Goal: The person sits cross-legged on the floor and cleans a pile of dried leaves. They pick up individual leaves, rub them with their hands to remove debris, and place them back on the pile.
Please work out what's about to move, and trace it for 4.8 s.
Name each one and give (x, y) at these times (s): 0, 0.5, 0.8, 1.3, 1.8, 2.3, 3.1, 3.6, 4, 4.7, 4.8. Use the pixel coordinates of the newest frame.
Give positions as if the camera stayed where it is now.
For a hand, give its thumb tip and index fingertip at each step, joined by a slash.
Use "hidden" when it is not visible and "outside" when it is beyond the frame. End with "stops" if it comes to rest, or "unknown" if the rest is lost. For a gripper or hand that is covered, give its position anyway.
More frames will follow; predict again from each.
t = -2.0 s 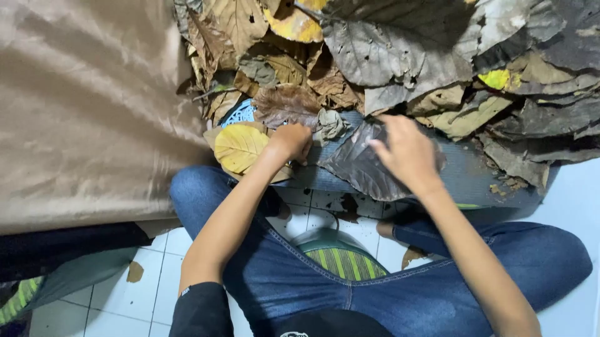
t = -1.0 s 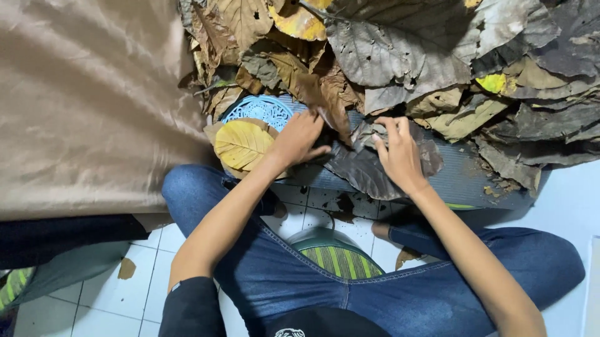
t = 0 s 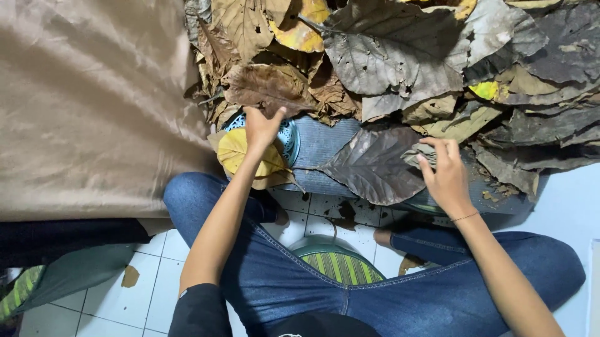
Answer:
crumpled grey cloth: (421, 155) (419, 157) (406, 152) (402, 144) (399, 142) (382, 152) (402, 138) (396, 142) (391, 140) (362, 157) (392, 140)
dark purplish-grey leaf: (380, 165) (385, 163) (384, 164) (387, 164) (387, 166) (394, 165) (390, 165) (389, 165) (391, 164) (397, 162) (392, 165)
left hand: (286, 113)/(253, 110) (338, 163)/(339, 126) (339, 161)/(343, 128) (341, 163)/(345, 132) stops
right hand: (420, 158)/(422, 143) (418, 157)/(422, 145) (405, 154)/(410, 142) (400, 147)/(402, 137) (391, 151)/(398, 141) (382, 155)/(384, 146) (398, 144)/(403, 139) (390, 148)/(390, 142) (386, 148)/(387, 139) (388, 147)/(387, 142) (391, 148)/(390, 143)

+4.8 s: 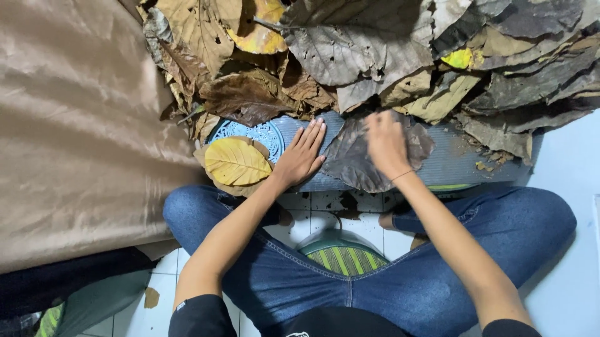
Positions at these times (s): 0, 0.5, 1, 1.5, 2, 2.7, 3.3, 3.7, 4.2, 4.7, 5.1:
crumpled grey cloth: (373, 124) (369, 128) (379, 121) (382, 120) (383, 120) (354, 156) (408, 142) (394, 149) (410, 142) (406, 140) (393, 138)
right hand: (374, 132)/(372, 128) (366, 136)/(364, 130) (377, 131)/(374, 126) (380, 126)/(380, 119) (384, 124)/(383, 120) (356, 162)/(353, 158) (404, 147)/(409, 137) (393, 155)/(395, 146) (408, 148)/(415, 139) (408, 143)/(414, 134) (394, 144)/(397, 131)

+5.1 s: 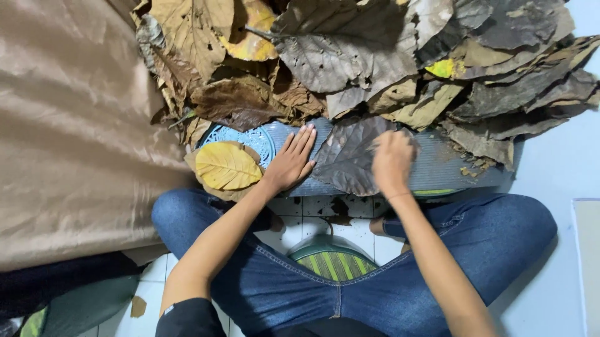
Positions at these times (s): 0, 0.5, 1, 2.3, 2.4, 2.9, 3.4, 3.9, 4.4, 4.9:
crumpled grey cloth: (381, 144) (385, 137) (382, 140) (362, 129) (335, 147) (326, 155) (324, 161) (336, 158) (357, 154) (351, 164)
right hand: (382, 150)/(385, 137) (385, 142)/(386, 137) (381, 142)/(384, 138) (362, 132)/(361, 127) (337, 151)/(335, 150) (317, 163)/(323, 151) (321, 166)/(321, 161) (329, 167)/(332, 162) (349, 159)/(353, 156) (344, 167)/(347, 168)

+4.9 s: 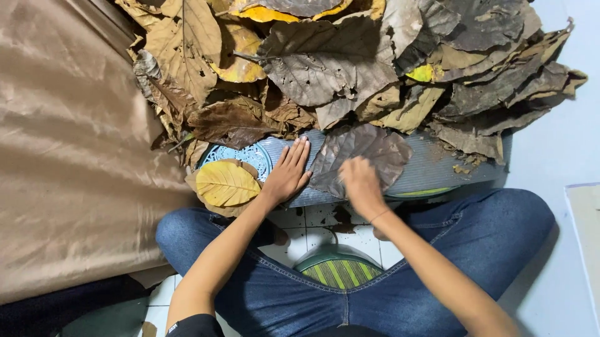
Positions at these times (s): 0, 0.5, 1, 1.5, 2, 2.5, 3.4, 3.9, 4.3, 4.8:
crumpled grey cloth: (347, 172) (362, 172) (360, 167) (373, 164) (384, 157) (390, 153) (387, 152) (362, 148) (365, 136) (356, 139)
right hand: (340, 175)/(343, 176) (359, 175)/(362, 171) (356, 169)/(357, 167) (373, 163)/(373, 161) (383, 159)/(390, 148) (388, 155)/(393, 150) (384, 152)/(388, 149) (358, 150)/(359, 148) (363, 145)/(364, 137) (356, 145)/(353, 140)

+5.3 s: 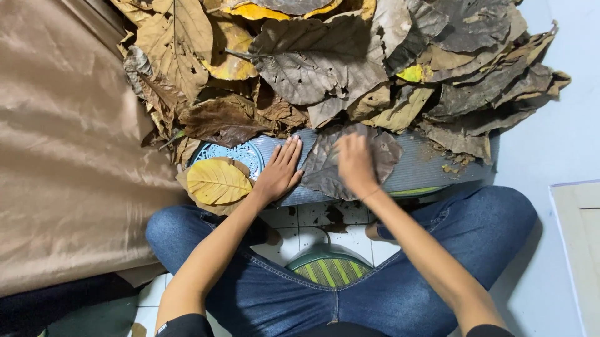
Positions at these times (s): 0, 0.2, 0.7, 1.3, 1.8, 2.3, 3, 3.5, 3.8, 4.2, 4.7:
crumpled grey cloth: (342, 147) (328, 164) (364, 152) (346, 161) (332, 168) (331, 164) (352, 151) (343, 159) (352, 152) (344, 156) (346, 154)
right hand: (342, 152)/(340, 150) (333, 163)/(331, 160) (365, 159)/(364, 149) (347, 164)/(344, 158) (331, 173)/(328, 167) (332, 169)/(328, 167) (352, 156)/(352, 149) (343, 164)/(341, 156) (353, 159)/(351, 151) (348, 161)/(343, 154) (347, 159)/(347, 154)

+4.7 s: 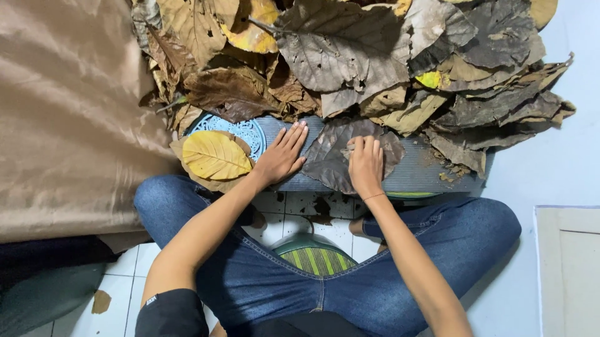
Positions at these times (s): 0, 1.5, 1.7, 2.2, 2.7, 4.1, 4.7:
crumpled grey cloth: (352, 148) (351, 149) (347, 153) (340, 157) (353, 148) (332, 161) (354, 149)
right hand: (353, 153)/(354, 148) (352, 157)/(350, 150) (348, 160)/(345, 154) (341, 165)/(337, 157) (355, 153)/(354, 146) (335, 169)/(330, 162) (354, 153)/(354, 148)

